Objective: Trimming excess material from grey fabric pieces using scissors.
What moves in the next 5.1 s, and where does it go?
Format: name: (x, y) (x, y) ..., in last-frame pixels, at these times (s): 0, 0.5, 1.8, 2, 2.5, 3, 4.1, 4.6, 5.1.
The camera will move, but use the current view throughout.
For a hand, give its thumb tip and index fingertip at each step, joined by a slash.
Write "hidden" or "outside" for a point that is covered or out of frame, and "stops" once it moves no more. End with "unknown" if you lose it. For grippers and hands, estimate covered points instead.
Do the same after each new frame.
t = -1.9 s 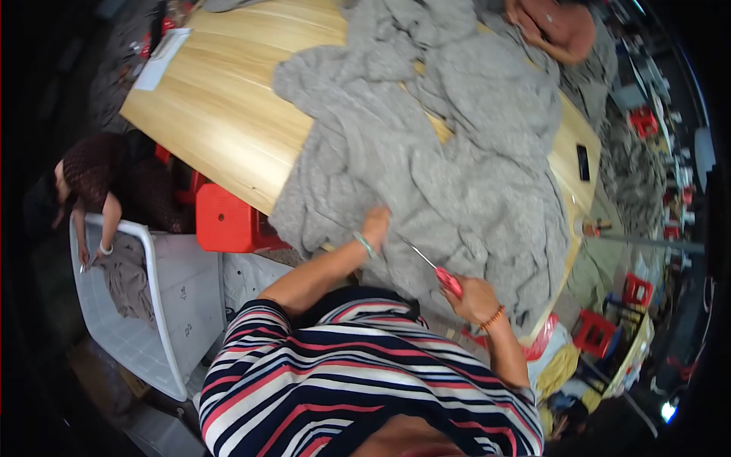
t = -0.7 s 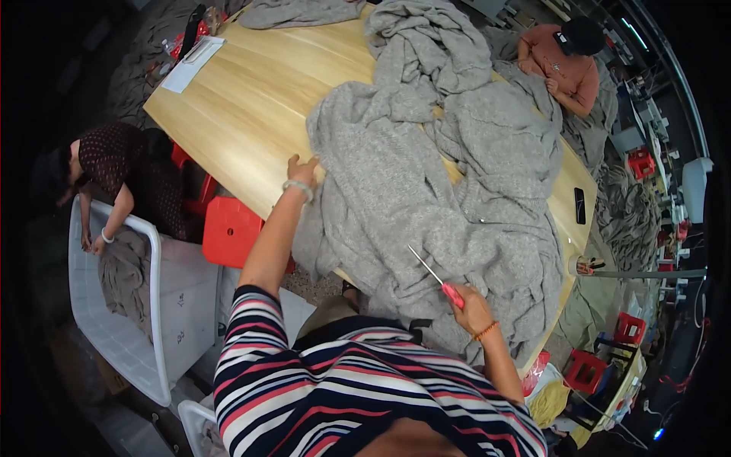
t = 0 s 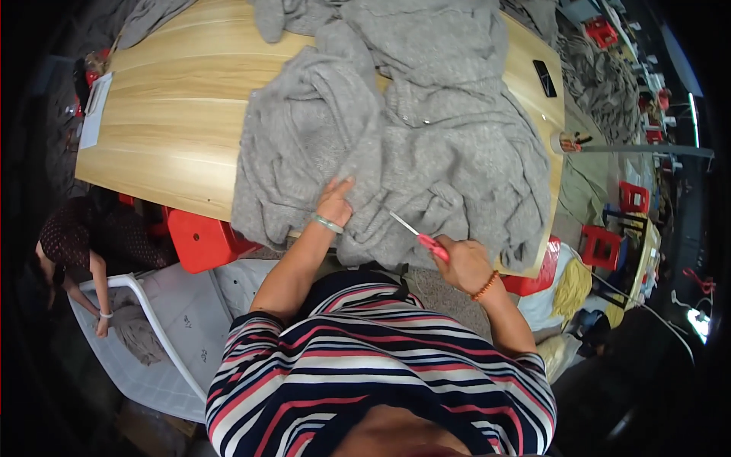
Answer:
red-handled scissors: (423, 238) (420, 230) (416, 228) (421, 226) (414, 218) (411, 207) (403, 221) (455, 204) (442, 233)
grey knit sweater: (320, 137) (324, 144) (330, 131) (329, 133) (329, 128) (320, 116) (319, 123) (326, 126) (375, 128)
left hand: (355, 177)/(355, 169) (347, 181)/(340, 175) (356, 177)/(358, 175) (354, 182)/(354, 179) (349, 160)/(344, 158) (327, 135)/(324, 134) (341, 159)/(338, 163) (379, 203)/(391, 155) (379, 140)/(390, 129)
right hand: (436, 255)/(441, 248) (431, 251)/(437, 244) (433, 247)/(438, 240) (435, 246)/(438, 235) (430, 237)/(436, 231) (427, 230)/(430, 220) (415, 241)/(422, 232) (461, 224)/(468, 221) (449, 251)/(452, 244)

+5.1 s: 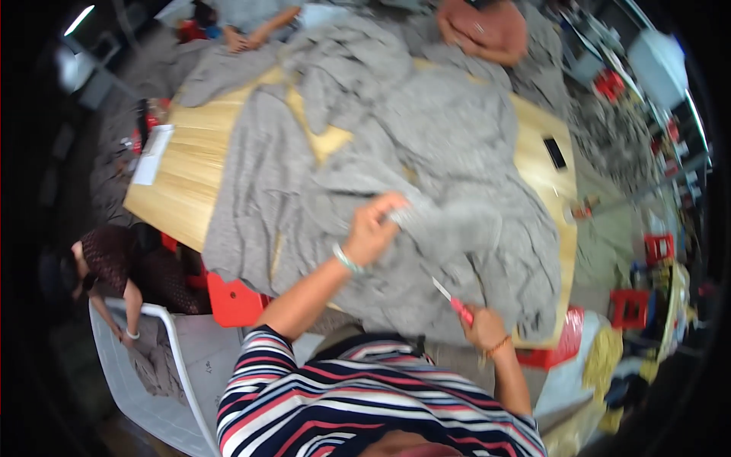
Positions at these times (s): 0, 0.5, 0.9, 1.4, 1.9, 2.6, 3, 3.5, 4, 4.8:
red-handled scissors: (455, 303) (427, 276) (430, 261) (427, 256) (431, 264) hidden hidden (474, 149) (469, 273) (513, 251)
grey knit sweater: (394, 211) (372, 224) (372, 221) (369, 223) (376, 228) (380, 239) (419, 112) (428, 115) stops
grey knit sweater: hidden hidden hidden hidden hidden hidden (383, 237) (383, 237) (383, 237) (427, 211)
left hand: (396, 220)/(405, 211) (356, 283)/(365, 266) (309, 295)/(282, 264) (162, 364)/(157, 380) (283, 296)/(258, 277) (395, 304)/(418, 292) (400, 263)/(413, 230) (365, 291)/(367, 266) (403, 246)/(393, 219) (371, 101)/(369, 95)
right hand: (461, 318)/(464, 313) (426, 288)/(429, 275) (422, 268)/(431, 261) (416, 263)/(429, 257) (423, 269)/(436, 267) (421, 295)/(416, 276) (459, 135)/(450, 107) (474, 172)/(478, 170) (473, 292)/(475, 271) (508, 268)/(509, 256)

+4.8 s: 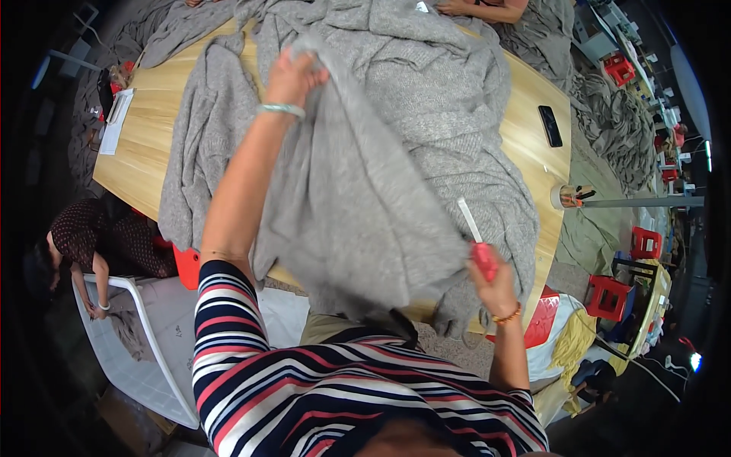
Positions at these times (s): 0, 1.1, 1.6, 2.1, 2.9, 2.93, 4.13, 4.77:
red-handled scissors: (479, 244) (389, 238) (539, 204) (396, 277) (383, 198) (373, 196) (549, 192) (409, 304)
grey knit sweater: (360, 200) (307, 232) (298, 144) (320, 223) (322, 226) (320, 221) (380, 240) (384, 236)
left hand: (312, 54)/(312, 47) (256, 177)/(253, 172) outside (247, 237)/(238, 220) (351, 299)/(359, 279) (348, 292)/(353, 272) (345, 322)/(354, 313) (366, 264)/(359, 240)
right hand: (469, 264)/(473, 250) (391, 261)/(395, 242) (501, 226)/(511, 218) (409, 294)/(402, 275) (389, 212)/(389, 183) (382, 215)/(382, 184) (530, 212)/(533, 195) (425, 317)/(433, 308)

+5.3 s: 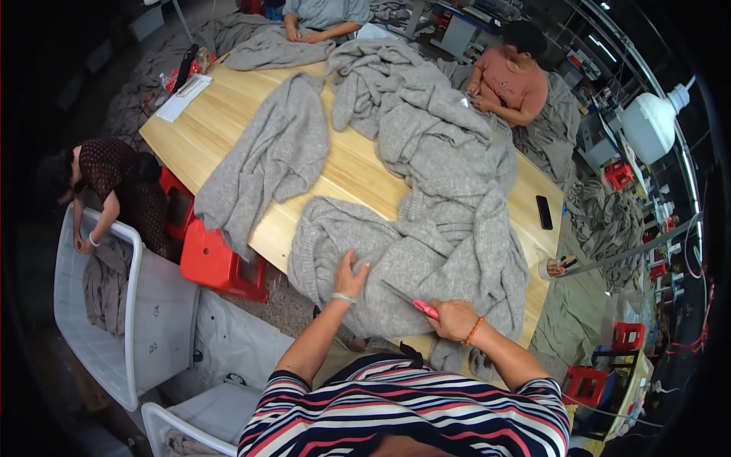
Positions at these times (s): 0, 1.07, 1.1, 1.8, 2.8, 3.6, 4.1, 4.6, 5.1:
red-handled scissors: (417, 304) (453, 300) (453, 298) (451, 310) (343, 251) (374, 248) (386, 259) (403, 288) (417, 279)
grey knit sweater: (394, 268) (403, 273) (402, 272) (395, 268) (358, 246) (376, 260) (379, 268) (393, 287) (391, 269)
left hand: (371, 270)/(360, 252) (389, 262)/(397, 262) (393, 260)/(401, 260) (398, 278)/(399, 276) (331, 249)/(335, 239) (339, 230)/(337, 222) (331, 219)/(322, 207) (363, 271)/(369, 261) (354, 262)/(355, 235)
right hand: (428, 320)/(432, 312) (461, 317)/(461, 304) (461, 315)/(460, 302) (459, 326)/(457, 314) (354, 262)/(364, 257) (382, 263)/(387, 258) (404, 275)/(406, 273) (420, 303)/(421, 298) (428, 295)/(429, 288)

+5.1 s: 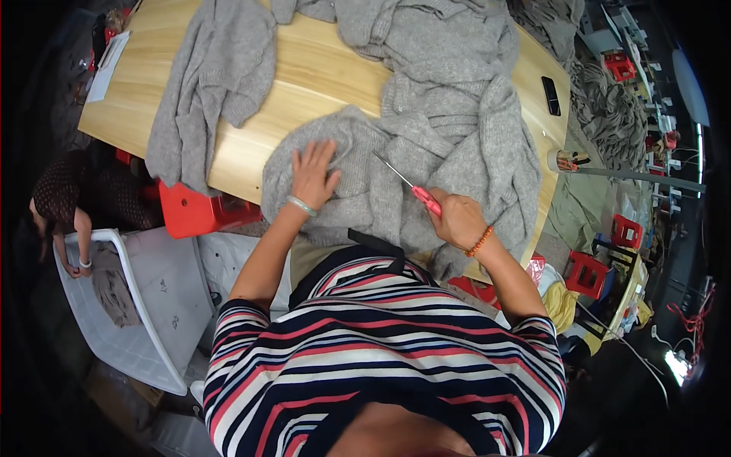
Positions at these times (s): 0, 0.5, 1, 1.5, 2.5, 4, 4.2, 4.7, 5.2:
red-handled scissors: (416, 190) (388, 200) (385, 235) (421, 196) (433, 134) (422, 167) (415, 170) (389, 154) (359, 157)
grey knit sweater: (383, 177) (381, 173) (383, 176) (380, 178) outside (175, 26) stops
grey knit sweater: (215, 82) (215, 82) (215, 82) (215, 82) (215, 82) (325, 116) (316, 121) (301, 119) (287, 112)
left hand: (338, 174)/(332, 143) (309, 190)/(301, 168) (337, 204)/(337, 183) (364, 217)/(348, 184) outside (315, 109)/(311, 94) (289, 117)/(280, 95) (284, 116)/(279, 115) (251, 130)/(242, 121)
right hand: (431, 210)/(432, 200) (412, 216)/(412, 207) (414, 241)/(412, 233) (435, 217)/(438, 210) (431, 153)/(436, 144) (424, 188)/(427, 174) (418, 190)/(419, 172) (398, 176)/(391, 155) (373, 175)/(369, 158)

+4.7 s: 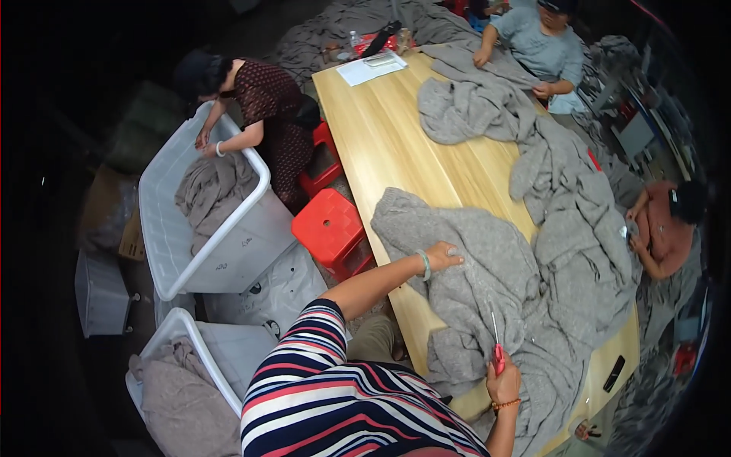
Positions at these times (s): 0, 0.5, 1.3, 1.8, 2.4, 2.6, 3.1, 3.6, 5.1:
red-handled scissors: (498, 348) (483, 335) (477, 329) (479, 347) (547, 256) (529, 240) (609, 293) (537, 324) (484, 333)
grey knit sweater: (468, 274) (464, 259) (464, 259) (464, 259) (464, 268) (455, 262) (477, 251) (474, 291) (477, 303)
left hand: (464, 263)/(458, 256) (438, 247)/(438, 235) (456, 309)/(471, 297) (455, 306)/(470, 294) (422, 187)/(418, 172) (414, 186)/(414, 179) (401, 165)/(404, 160) (413, 213)/(418, 207) (463, 285)/(472, 265)
right hand: (489, 366)/(498, 351) (480, 353)/(487, 341) (478, 349)/(483, 347) (480, 367)/(486, 359) (539, 273)/(543, 269) (531, 257)/(532, 256) (594, 311)/(600, 299) (526, 341)/(536, 323) (482, 354)/(491, 352)

